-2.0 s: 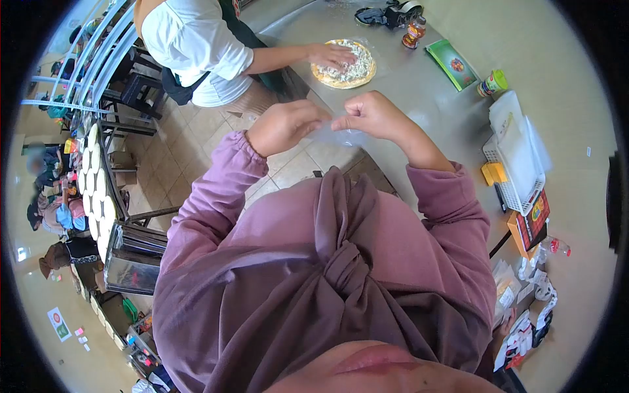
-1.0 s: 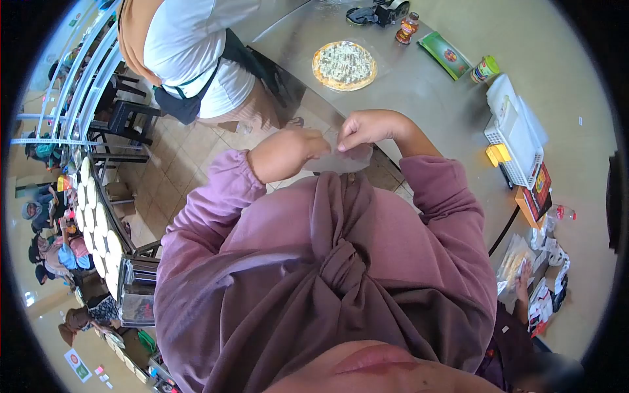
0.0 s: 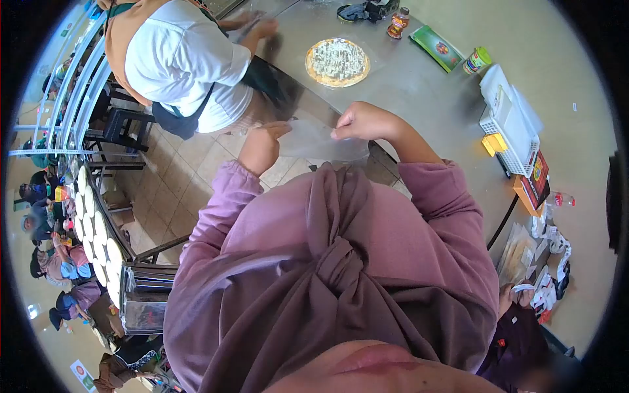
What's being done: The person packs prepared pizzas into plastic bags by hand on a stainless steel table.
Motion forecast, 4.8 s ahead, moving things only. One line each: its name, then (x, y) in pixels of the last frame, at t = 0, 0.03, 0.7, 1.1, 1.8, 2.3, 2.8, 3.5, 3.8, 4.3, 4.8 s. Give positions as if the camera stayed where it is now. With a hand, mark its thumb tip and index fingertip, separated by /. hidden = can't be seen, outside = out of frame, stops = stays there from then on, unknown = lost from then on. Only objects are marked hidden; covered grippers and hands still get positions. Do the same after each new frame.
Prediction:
wrapped cheese pizza: (337, 62) (337, 62) (337, 62) (337, 62) (333, 59) (356, 75) (453, 154) (454, 171) (440, 190) (418, 159) (428, 150)
clear plastic bag: (319, 140) (320, 141) (307, 149) (305, 163) (273, 158) (271, 159) (374, 82) (444, 111) (446, 111) (432, 112) (431, 119)
left hand: (274, 141)/(288, 128) (275, 142)/(290, 127) (303, 156)/(319, 135) (287, 153)/(300, 132) (242, 169)/(248, 152) (238, 173)/(247, 153) (313, 75)/(322, 39) (432, 104)/(452, 92) (435, 113)/(454, 103) (409, 122)/(432, 122) (407, 128)/(404, 125)
right hand: (336, 137)/(342, 137) (336, 136)/(341, 136) (310, 151)/(318, 142) (306, 172)/(308, 171) (345, 58)/(351, 61) (368, 78)/(367, 74) (482, 169)/(471, 156) (479, 182)/(475, 170) (473, 205)/(468, 191) (457, 170)/(448, 152) (465, 169)/(455, 145)

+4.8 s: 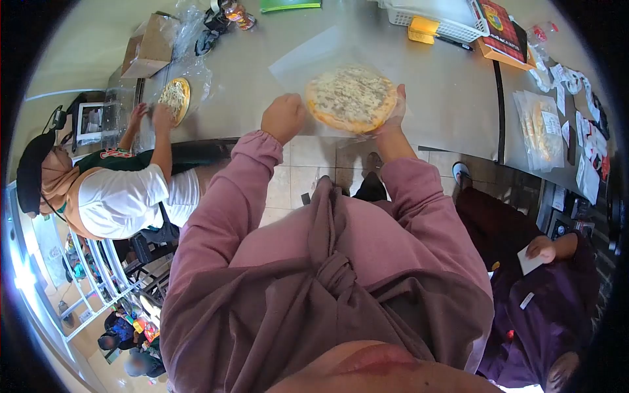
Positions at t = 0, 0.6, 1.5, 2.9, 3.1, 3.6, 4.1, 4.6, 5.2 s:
wrapped cheese pizza: (351, 98) (332, 87) (490, 107) stops
clear plastic bag: (319, 74) (325, 85) (490, 109) stops
left hand: (301, 107)/(298, 105) (329, 124)/(323, 127) (438, 168)/(445, 159) (331, 126)/(331, 124) (322, 114)/(323, 111) (261, 88)/(262, 83) (218, 89)/(224, 90) (240, 99)/(252, 92) (244, 163)/(246, 155)
right hand: (400, 85)/(369, 72) (363, 86)/(350, 72) (515, 160)/(514, 158) (401, 177)/(405, 174) (400, 188)/(402, 187) (393, 192)/(395, 191) (371, 132)/(371, 133) (414, 4)/outside outside

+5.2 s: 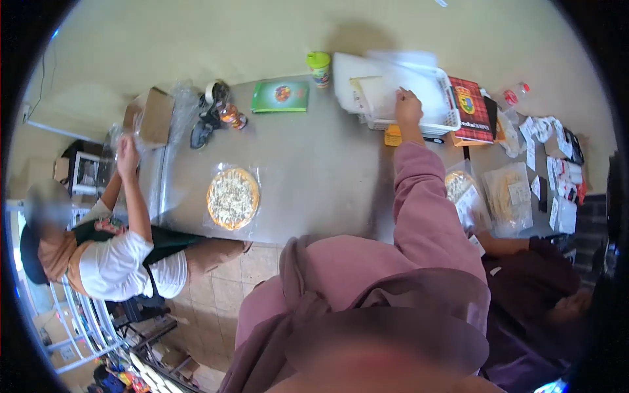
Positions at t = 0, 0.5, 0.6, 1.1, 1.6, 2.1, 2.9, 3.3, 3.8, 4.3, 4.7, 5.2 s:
wrapped cheese pizza: (233, 198) (233, 198) (233, 198) (233, 198) (233, 198) (233, 198) (233, 198) (233, 198) (233, 198) (230, 198) (276, 198) (384, 203)
clear plastic bag: (401, 79) (279, 283) (292, 303) (370, 362) (412, 379) (434, 387) (413, 344) (336, 298) (235, 286) (233, 294) (223, 291) (234, 208)
left hand: (241, 265)/(242, 256) (271, 253)/(269, 216) (272, 261)/(281, 233) (355, 311)/(352, 308) (420, 373)/(415, 364) (440, 389)/(441, 382) (380, 326)/(404, 320) (312, 307)/(321, 296) (221, 304)/(218, 288) (224, 319)/(218, 299) (209, 320)/(200, 298) (208, 243)/(192, 214)
right hand: (398, 92)/(398, 91) (306, 279)/(313, 272) (313, 304)/(321, 298) (387, 370)/(388, 364) (419, 385)/(425, 381) (442, 383)/(441, 382) (432, 367)/(441, 360) (322, 310)/(327, 294) (255, 212)/(261, 207) (236, 196)/(243, 188) (290, 197)/(291, 188) (414, 199)/(400, 191)

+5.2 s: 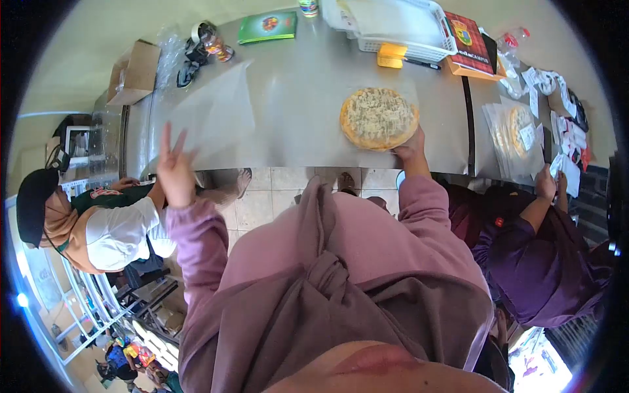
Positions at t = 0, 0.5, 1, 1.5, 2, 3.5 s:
wrapped cheese pizza: (379, 118) (373, 122) (345, 171) (333, 160) (339, 153) (453, 120)
clear plastic bag: (214, 116) (304, 85) (307, 99) (300, 128) (312, 127) (450, 119)
left hand: (186, 156)/(169, 126) (279, 97)/(280, 68) (294, 120)/(309, 97) (282, 153)/(305, 138) (292, 149)/(291, 146) (401, 166)/(400, 159)
right hand: (411, 115)/(396, 107) (408, 118)/(394, 106) (404, 167)/(387, 153) (374, 151)/(352, 138) (387, 154)/(364, 133) (450, 153)/(447, 145)

